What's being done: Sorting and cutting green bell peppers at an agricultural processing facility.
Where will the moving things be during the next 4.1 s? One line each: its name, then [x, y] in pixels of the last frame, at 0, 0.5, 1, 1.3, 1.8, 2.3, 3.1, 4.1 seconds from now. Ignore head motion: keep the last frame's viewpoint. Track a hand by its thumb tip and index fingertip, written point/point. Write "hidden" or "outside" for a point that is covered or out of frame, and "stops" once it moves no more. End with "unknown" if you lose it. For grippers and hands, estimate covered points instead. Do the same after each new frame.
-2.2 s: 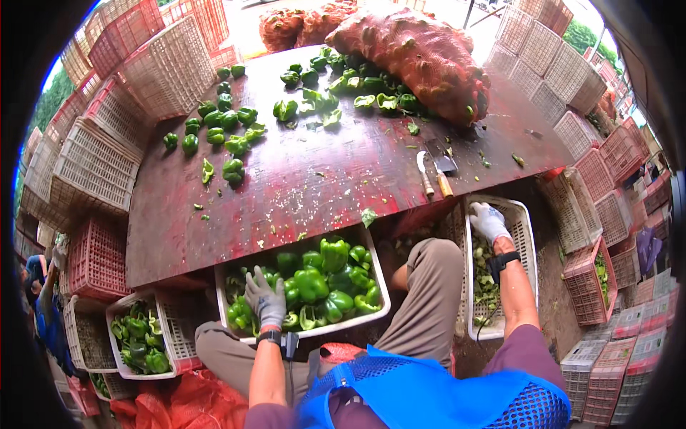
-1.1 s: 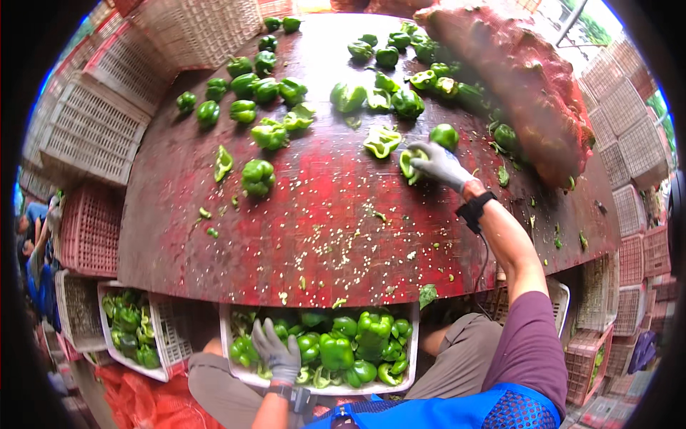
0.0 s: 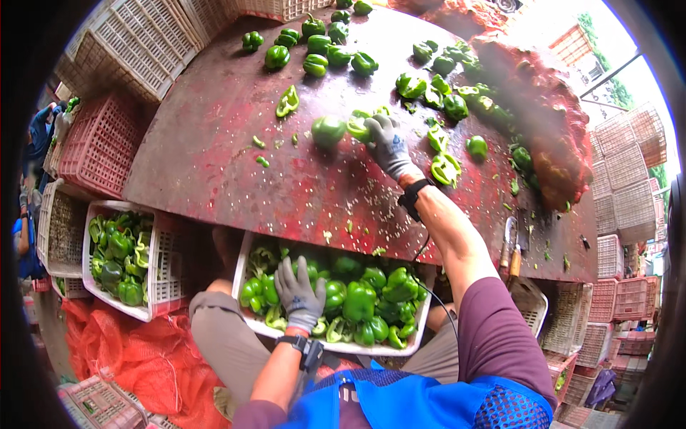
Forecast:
broken green pepper pieces: [364, 125] [334, 268] [326, 295] [319, 295] [307, 288] [258, 280] hidden hidden
lobed green bell pepper: [328, 131] [324, 148] [324, 148] [324, 148] [324, 148] [324, 148] [324, 148] [330, 308]
left hand: [315, 279]/[295, 255] [325, 313]/[317, 274] [340, 344]/[326, 313] [331, 338]/[323, 320] [303, 332]/[303, 323] [266, 293]/[246, 277] [274, 266]/[259, 260] [319, 340]/[331, 333]
right hand: [362, 139]/[358, 120] [340, 327]/[347, 304] [345, 349]/[332, 340] [333, 346]/[325, 335] [316, 333]/[315, 320] [512, 315]/[523, 300] [365, 183]/[360, 138] [331, 365]/[326, 342]

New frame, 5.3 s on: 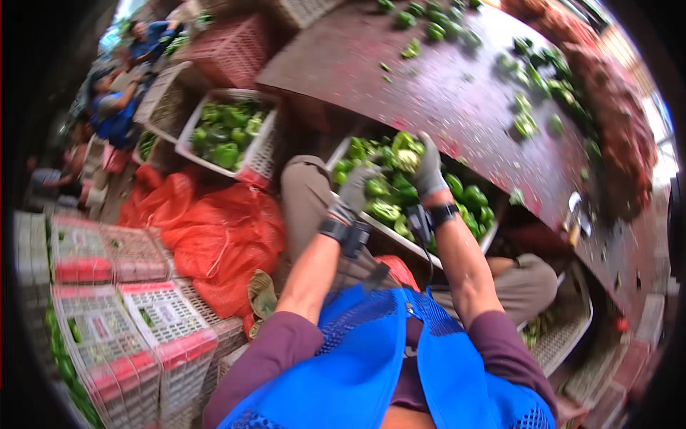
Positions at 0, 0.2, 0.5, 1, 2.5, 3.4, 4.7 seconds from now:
lobed green bell pepper: [406, 152] [404, 164] [416, 180] [407, 175] hidden hidden hidden
green pepper half: [523, 125] [523, 125] [523, 125] [523, 125] [523, 125] [522, 126] [416, 184]
left hand: [376, 169]/[383, 155] [373, 165]/[370, 152] [399, 162]/[394, 147] [391, 159]/[395, 154] [397, 170]/[390, 158] [398, 164]/[388, 136] [402, 174]/[411, 172]
right hand: [418, 134]/[401, 135] [411, 137]/[394, 141] [414, 149]/[399, 154] [421, 155]/[424, 158] [536, 228]/[541, 212] [517, 118]/[519, 108] [409, 192]/[411, 186]

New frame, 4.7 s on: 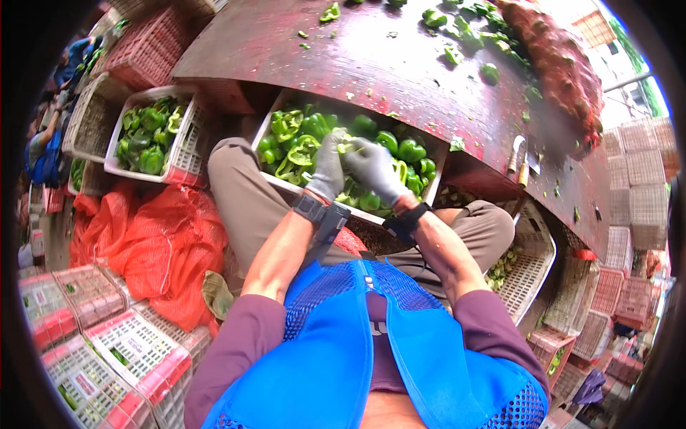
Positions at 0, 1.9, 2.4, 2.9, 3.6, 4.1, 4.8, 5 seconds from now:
split green bell pepper: [434, 18] [416, 4] [358, 48] [323, 126] [342, 149] [356, 161] hidden hidden
hollow green pepper half: hidden hidden hidden [380, 97] [427, 98] [427, 98] [419, 96] [429, 94]
left hand: [328, 132]/[337, 129] [309, 115]/[289, 99] [334, 68]/[308, 55] [305, 107]/[324, 102] [333, 123]/[347, 126] [347, 141]/[362, 142] [358, 151]/[355, 123] [358, 154]/[354, 125]
right hand: [339, 149]/[339, 144] [400, 9]/[410, 7] [358, 61]/[357, 46] [376, 97]/[383, 89] [346, 142]/[344, 129] [358, 136]/[353, 136] [424, 91]/[418, 78] [422, 87]/[424, 78]

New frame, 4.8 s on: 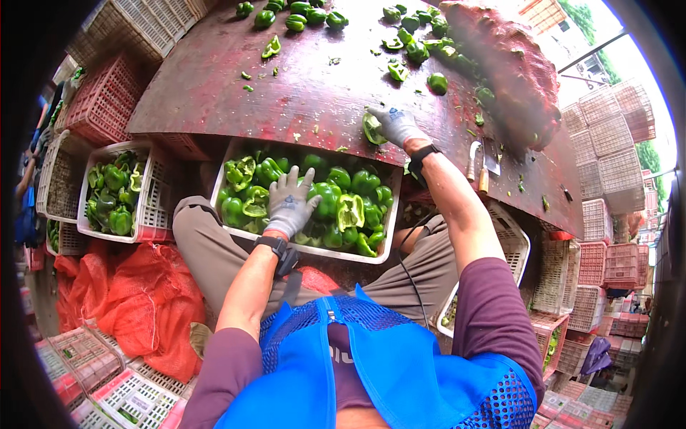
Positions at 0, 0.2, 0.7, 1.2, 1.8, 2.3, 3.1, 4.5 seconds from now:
hollow green pepper half: [373, 128] [384, 123] [336, 179] [334, 216] [328, 226] hidden hidden hidden
left hand: [316, 195]/[310, 166] [317, 197]/[310, 168] [339, 191]/[314, 161] [321, 221]/[329, 200] [322, 221]/[333, 199] [316, 248]/[325, 237] [224, 179]/[218, 182] [288, 183]/[281, 162]
right hand: [378, 120]/[371, 108] [376, 116]/[378, 105] [328, 179]/[344, 163] [328, 220]/[340, 211] [346, 210]/[340, 212] [515, 204]/[505, 201] [404, 194]/[410, 191] [285, 170]/[285, 149]

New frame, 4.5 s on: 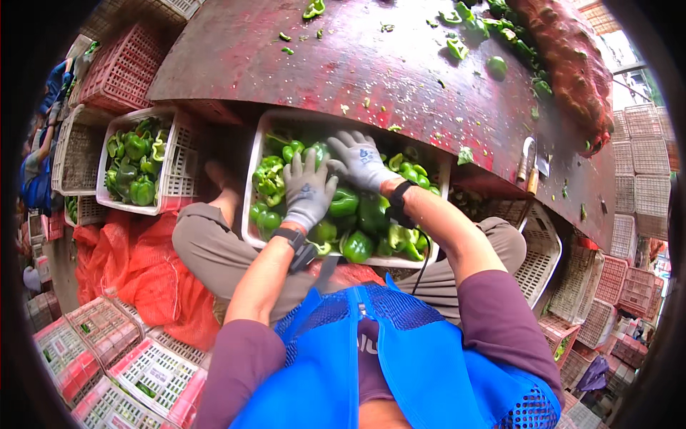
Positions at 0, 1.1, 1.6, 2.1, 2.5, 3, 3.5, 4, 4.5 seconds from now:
dark green bell pepper: [477, 31] [477, 31] [464, 20] [421, 44] [346, 109] [327, 202] [330, 212] [350, 213] [316, 179]
left hand: [330, 176]/[322, 152] [331, 146]/[323, 125] [334, 134]/[323, 120] [333, 138]/[325, 117] [315, 97]/[336, 87] [292, 204]/[323, 180] [304, 200]/[334, 195] [343, 199]/[356, 200] [340, 190]/[316, 171]
right hand: [327, 162]/[327, 137] [463, 76]/[464, 65] [468, 11]/[473, 9] [421, 45]/[422, 22] [334, 139]/[344, 75] [369, 165]/[349, 164] [353, 237]/[335, 219] [357, 243]/[354, 230] [418, 197]/[410, 196]

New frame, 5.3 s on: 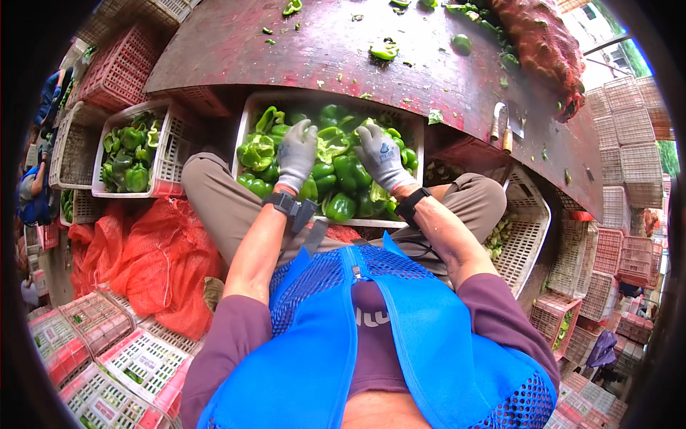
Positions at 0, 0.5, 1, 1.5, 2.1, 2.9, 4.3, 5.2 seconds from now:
green pepper half: [383, 50] [383, 50] [383, 50] [383, 50] [379, 20] hidden hidden hidden
green pepper piece with core: [368, 129] [360, 124] [344, 119] [318, 95] hidden hidden hidden hidden
left hand: [312, 127]/[305, 118] [333, 116]/[341, 122] [346, 110]/[346, 102] [298, 80]/[313, 78] [322, 103]/[313, 84] [287, 97]/[279, 80] [313, 102]/[302, 83] [363, 79]/[358, 62]
right hand: [355, 145]/[356, 131] [354, 131]/[363, 123] [335, 138]/[334, 129] [514, 165]/[519, 164] [384, 37]/[383, 29] [286, 33]/[282, 26] [345, 106]/[348, 105] [563, 95]/[568, 106]

